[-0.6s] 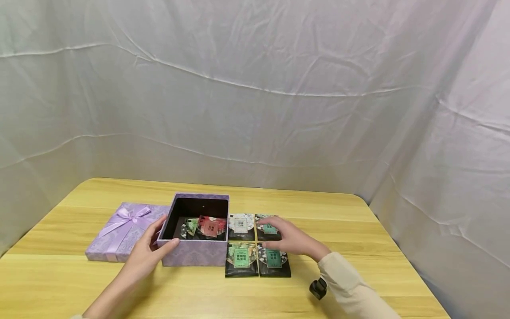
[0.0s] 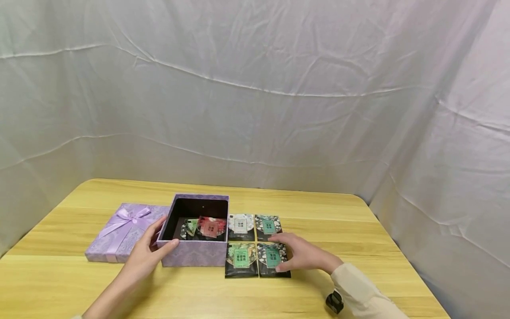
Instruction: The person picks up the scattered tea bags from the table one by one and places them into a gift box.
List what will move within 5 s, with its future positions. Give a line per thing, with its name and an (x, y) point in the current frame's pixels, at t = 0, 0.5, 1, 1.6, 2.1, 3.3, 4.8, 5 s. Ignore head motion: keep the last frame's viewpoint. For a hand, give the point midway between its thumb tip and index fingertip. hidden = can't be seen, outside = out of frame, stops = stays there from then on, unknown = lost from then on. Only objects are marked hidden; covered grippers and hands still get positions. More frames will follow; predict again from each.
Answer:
teal and black tea bag: (273, 260) (273, 260) (274, 260) (274, 260) (274, 251) (270, 235) (243, 215) (237, 211)
right hand: (273, 253) (274, 260) (275, 262) (275, 261) (276, 255) (271, 238) (245, 215) (239, 212)

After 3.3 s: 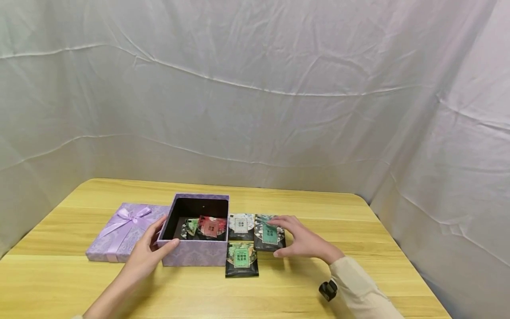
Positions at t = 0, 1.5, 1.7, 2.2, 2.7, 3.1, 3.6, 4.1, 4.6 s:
teal and black tea bag: (270, 235) (243, 214) (237, 211) (226, 208) (212, 207) (204, 208) (195, 212) (195, 211) (196, 216)
right hand: (272, 237) (245, 214) (240, 212) (228, 209) (214, 208) (206, 208) (197, 212) (196, 212) (196, 217)

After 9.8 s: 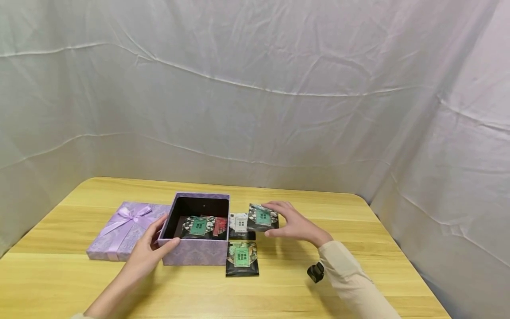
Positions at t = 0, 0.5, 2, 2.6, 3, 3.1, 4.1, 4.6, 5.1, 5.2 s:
teal and black tea bag: (263, 218) (253, 211) (210, 205) (198, 205) (196, 208) (195, 210) (195, 217) (197, 228) stops
right hand: (265, 218) (255, 211) (212, 204) (199, 204) (197, 207) (197, 208) (195, 216) (198, 210) (212, 207) (216, 207)

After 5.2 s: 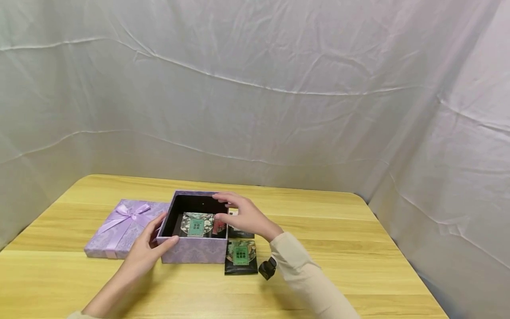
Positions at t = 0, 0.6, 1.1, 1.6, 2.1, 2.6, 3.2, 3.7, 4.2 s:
light green and black tea bag: (241, 256) (241, 256) (241, 256) (241, 256) (241, 256) (242, 257) (245, 254) (249, 248) (251, 241)
right hand: (216, 206) (240, 220) (247, 241) (246, 253) (245, 258) (245, 260) (247, 256) (252, 249) (254, 242)

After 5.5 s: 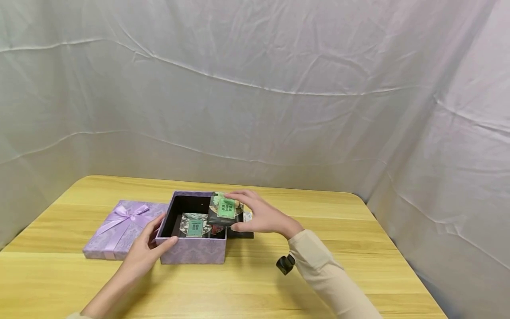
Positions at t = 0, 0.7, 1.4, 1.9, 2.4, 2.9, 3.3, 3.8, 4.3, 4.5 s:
light green and black tea bag: (226, 210) (205, 206) (194, 207) (193, 211) (193, 215) (196, 227) stops
right hand: (229, 210) (209, 206) (197, 208) (195, 211) (195, 215) (196, 215) (202, 208) (219, 201) (236, 198) (240, 203)

